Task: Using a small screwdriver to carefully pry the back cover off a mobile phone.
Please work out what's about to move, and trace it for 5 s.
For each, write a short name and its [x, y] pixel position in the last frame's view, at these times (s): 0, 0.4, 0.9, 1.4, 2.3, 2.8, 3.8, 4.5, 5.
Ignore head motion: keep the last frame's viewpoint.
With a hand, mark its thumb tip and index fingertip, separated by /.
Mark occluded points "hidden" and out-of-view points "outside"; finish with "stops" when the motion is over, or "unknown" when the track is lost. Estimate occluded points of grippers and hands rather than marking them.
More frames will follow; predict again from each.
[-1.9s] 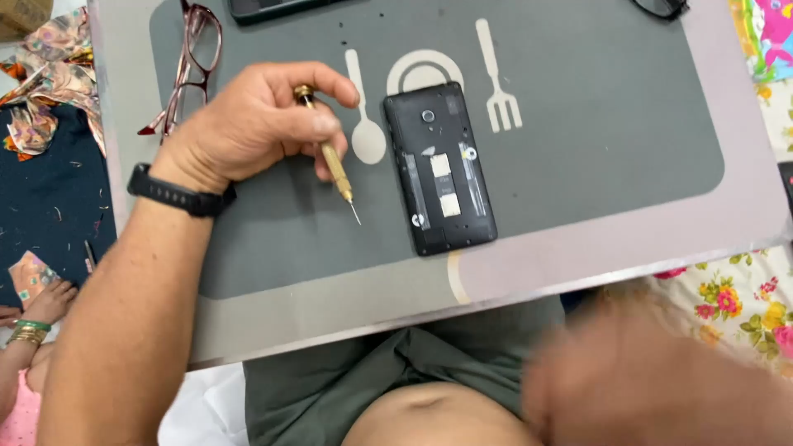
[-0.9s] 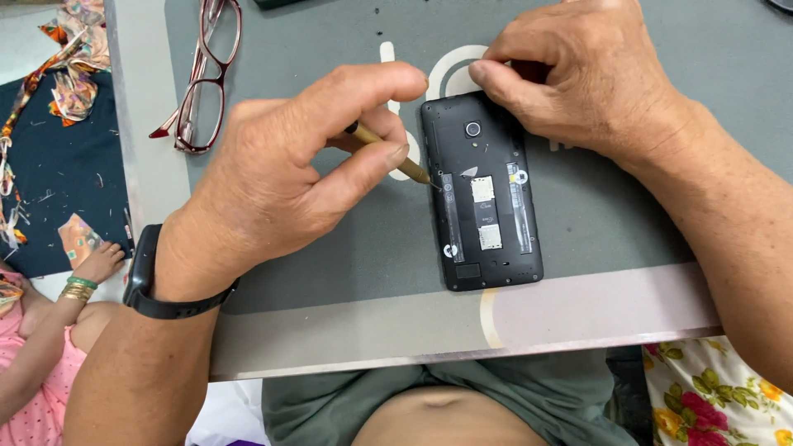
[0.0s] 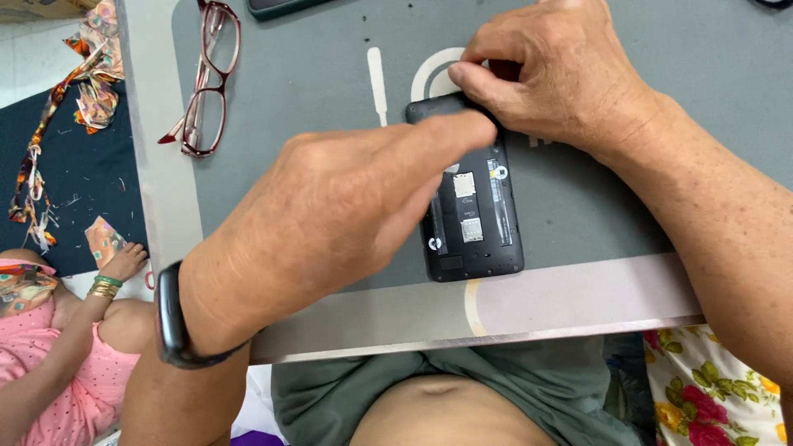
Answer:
small gold screwdriver: [379, 144] [388, 142] hidden hidden [395, 155] [401, 163] [393, 163] hidden hidden
left hand: [424, 167]/[476, 139] [410, 132]/[413, 75] [389, 168]/[449, 109] [387, 177]/[455, 94] [438, 174]/[433, 66] [393, 180]/[458, 101] [396, 173]/[447, 95] [430, 144]/[391, 148] [428, 158]/[380, 160]
right hand: [465, 60]/[477, 79] [465, 62]/[479, 75] [466, 60]/[474, 73] [474, 62]/[474, 75] [473, 53]/[520, 80] [467, 61]/[476, 80] [468, 57]/[476, 76] [470, 54]/[484, 75] [468, 57]/[476, 71]

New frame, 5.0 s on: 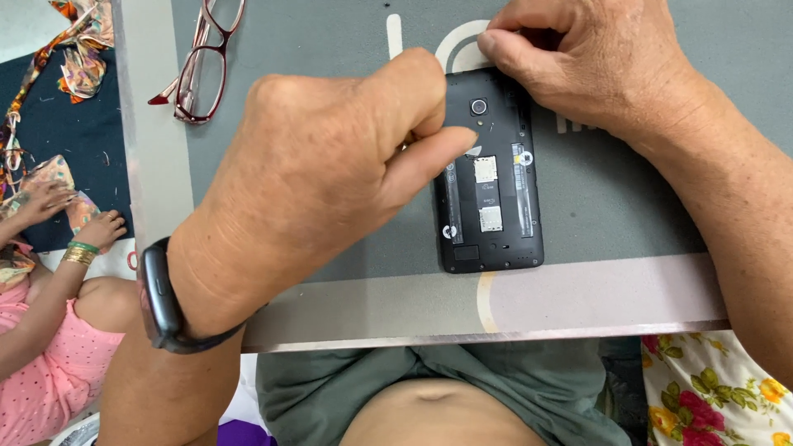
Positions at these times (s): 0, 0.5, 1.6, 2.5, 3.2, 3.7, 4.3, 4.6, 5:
small gold screwdriver: hidden hidden hidden [430, 155] [409, 139] [404, 120] [405, 125] [406, 123] [410, 131]
left hand: [454, 134]/[405, 131] [446, 135]/[428, 121] [459, 120]/[411, 121] [396, 165]/[473, 142] [437, 149]/[461, 48] [420, 137]/[457, 52] [399, 145]/[461, 37] [428, 139]/[462, 33] [446, 137]/[458, 29]

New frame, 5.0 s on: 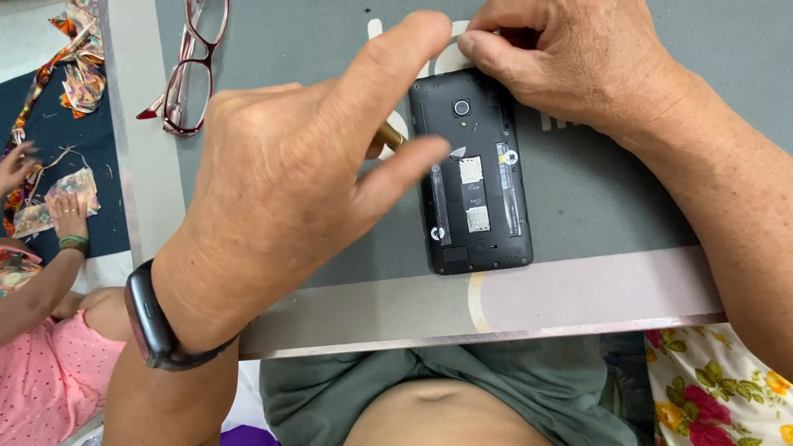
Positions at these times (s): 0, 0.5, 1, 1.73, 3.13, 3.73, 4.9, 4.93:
small gold screwdriver: [390, 135] [403, 147] [409, 154] [403, 147] [407, 150] hidden [388, 141] [388, 136]
left hand: [429, 139]/[429, 33] [390, 161]/[474, 69] [387, 163]/[482, 84] [397, 157]/[471, 56] [409, 158]/[478, 62] [395, 134]/[457, 84] [396, 158]/[435, 119] [401, 152]/[431, 108]

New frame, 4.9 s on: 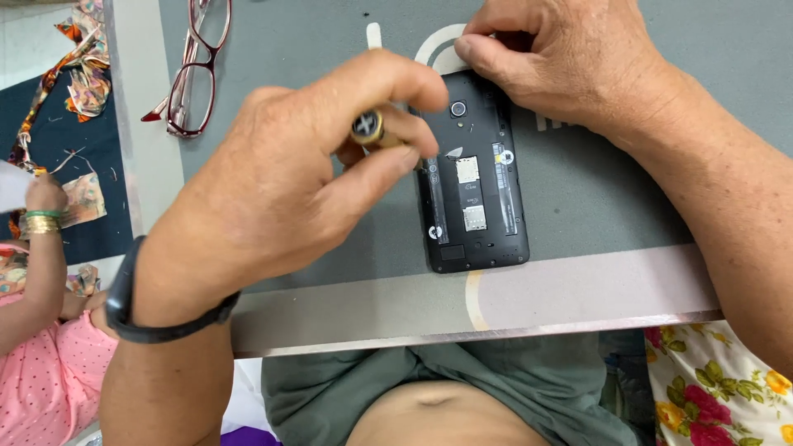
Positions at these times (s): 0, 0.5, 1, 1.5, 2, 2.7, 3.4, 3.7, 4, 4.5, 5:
small gold screwdriver: [387, 138] [418, 136] [405, 126] [411, 148] [403, 148] [404, 144] hidden hidden hidden [398, 140] [385, 142]
left hand: [398, 154]/[428, 111] [402, 150]/[471, 54] [404, 133]/[465, 63] [397, 157]/[481, 67] [406, 159]/[472, 62] [401, 148]/[463, 53] [396, 146]/[462, 90] [412, 147]/[481, 100] [393, 151]/[471, 79] [400, 149]/[466, 67] [388, 156]/[377, 138]
right hand: [473, 39]/[480, 58] [476, 41]/[483, 63] [478, 42]/[485, 59] [474, 46]/[482, 64] [472, 45]/[494, 66] [470, 40]/[501, 69] [473, 38]/[478, 63] stops

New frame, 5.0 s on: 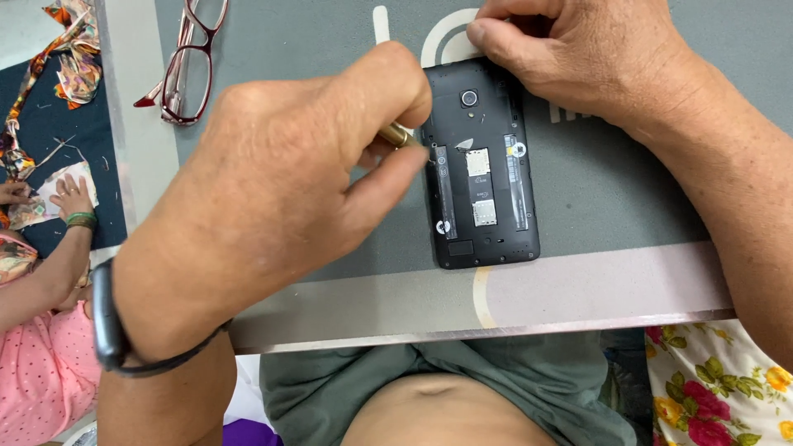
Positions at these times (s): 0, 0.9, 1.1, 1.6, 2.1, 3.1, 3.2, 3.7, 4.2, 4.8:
left hand: [396, 149]/[387, 129] [422, 132]/[463, 35] [414, 157]/[506, 88] [443, 154]/[477, 40] [400, 136]/[467, 52] [428, 145]/[472, 34] [401, 147]/[482, 53] [431, 151]/[481, 41] [379, 160]/[494, 110] [404, 156]/[487, 71]

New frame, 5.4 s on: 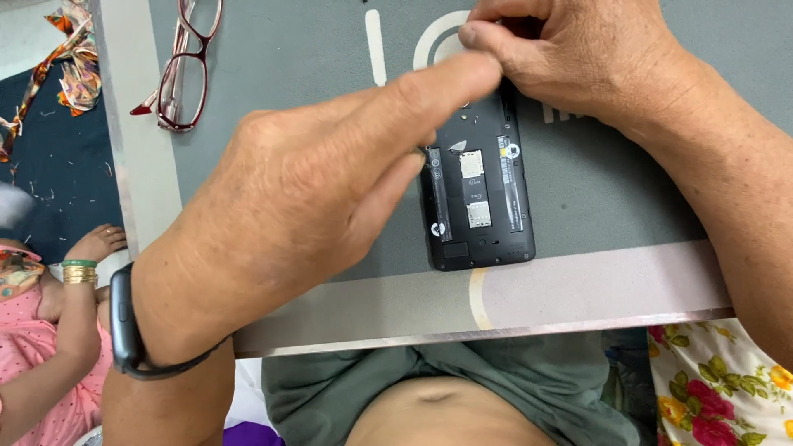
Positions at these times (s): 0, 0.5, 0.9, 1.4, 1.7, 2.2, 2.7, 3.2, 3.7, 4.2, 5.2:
small gold screwdriver: hidden [396, 152] [391, 147] [406, 148] [402, 125] [412, 120] [412, 141] [394, 126] [382, 123] [392, 123] hidden
left hand: [385, 162]/[479, 81] [382, 161]/[436, 97] [412, 146]/[401, 131] [380, 162]/[476, 59] [415, 137]/[454, 25] [421, 138]/[435, 129] [425, 158]/[444, 149] [446, 135]/[404, 151] [433, 141]/[411, 49] [400, 131]/[449, 47] [389, 152]/[427, 150]
right hand: [477, 30]/[479, 51] [478, 31]/[487, 59] [478, 30]/[488, 59] [481, 36]/[475, 57] [479, 30]/[485, 55] [474, 30]/[489, 60] [475, 32]/[493, 59] [476, 32]/[499, 62] [477, 29]/[497, 60] [481, 32]/[492, 62] [478, 27]/[503, 60]

